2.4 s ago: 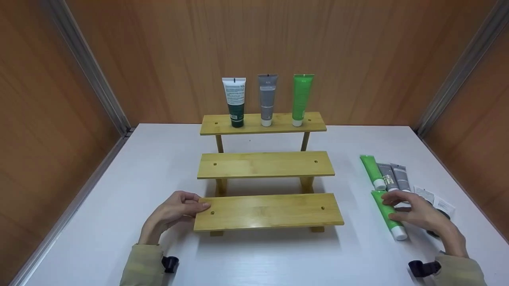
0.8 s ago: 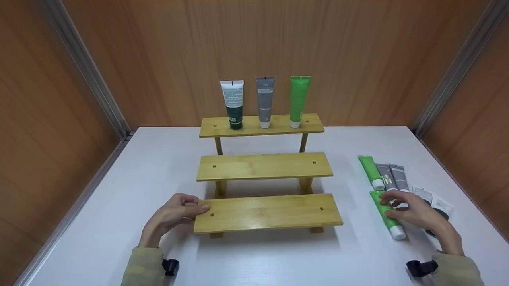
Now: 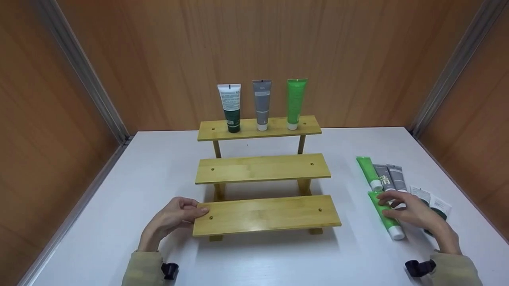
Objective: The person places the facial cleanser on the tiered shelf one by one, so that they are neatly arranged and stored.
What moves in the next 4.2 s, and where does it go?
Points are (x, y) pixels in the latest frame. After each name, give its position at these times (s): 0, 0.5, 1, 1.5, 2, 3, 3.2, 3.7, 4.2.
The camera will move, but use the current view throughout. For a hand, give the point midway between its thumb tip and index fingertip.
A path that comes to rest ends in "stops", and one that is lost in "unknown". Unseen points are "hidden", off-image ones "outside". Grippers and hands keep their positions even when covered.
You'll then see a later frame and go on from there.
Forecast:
bright green tube with white cap: (386, 215) (385, 215) (387, 216) (390, 217) (389, 217) (383, 202) (378, 194) (354, 172) (323, 156)
right hand: (375, 207) (374, 210) (374, 211) (380, 211) (381, 211) (376, 195) (371, 188) (348, 167) (316, 152)

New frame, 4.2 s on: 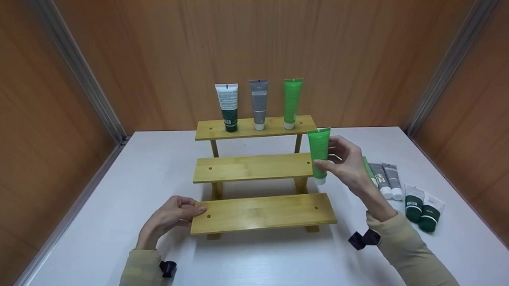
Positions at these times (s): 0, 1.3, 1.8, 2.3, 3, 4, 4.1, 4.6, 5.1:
bright green tube with white cap: (319, 155) (246, 149) (232, 148) (228, 148) stops
right hand: (313, 151) (240, 145) (227, 144) (222, 144) (243, 158) (301, 174) (304, 175) (317, 178) (321, 176)

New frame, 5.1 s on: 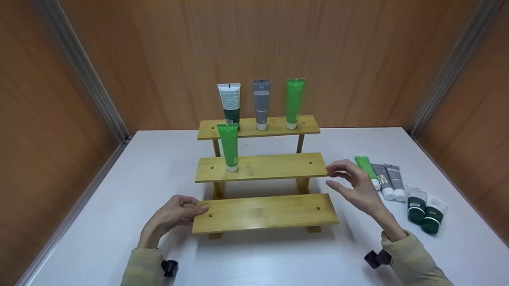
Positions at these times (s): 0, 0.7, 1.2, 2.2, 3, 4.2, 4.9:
right hand: (323, 176) (344, 172) (360, 174) (381, 179) (385, 184) (382, 194) (382, 194)

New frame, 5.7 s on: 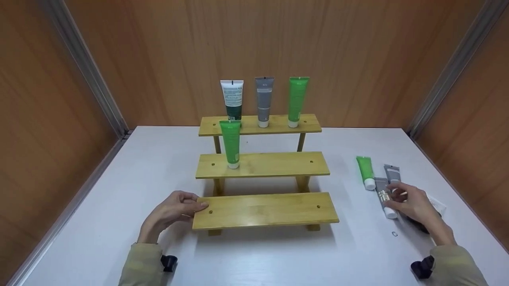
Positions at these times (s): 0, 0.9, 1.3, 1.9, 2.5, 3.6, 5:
gray tube with white cap: (385, 197) (383, 200) (379, 195) (369, 184) (358, 175) (325, 154) (273, 143)
right hand: (382, 198) (386, 203) (382, 201) (373, 194) (359, 183) (321, 163) (267, 151)

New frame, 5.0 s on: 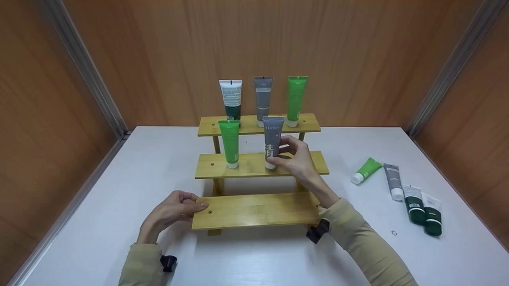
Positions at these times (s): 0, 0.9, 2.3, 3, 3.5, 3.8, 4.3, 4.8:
bright green tube with white cap: (367, 171) (367, 171) (367, 171) (366, 170) (359, 170) (354, 177) (352, 183) (354, 184)
right hand: (266, 151) (260, 151) (343, 157) (345, 177) (348, 180) (351, 183) (354, 185) (355, 186)

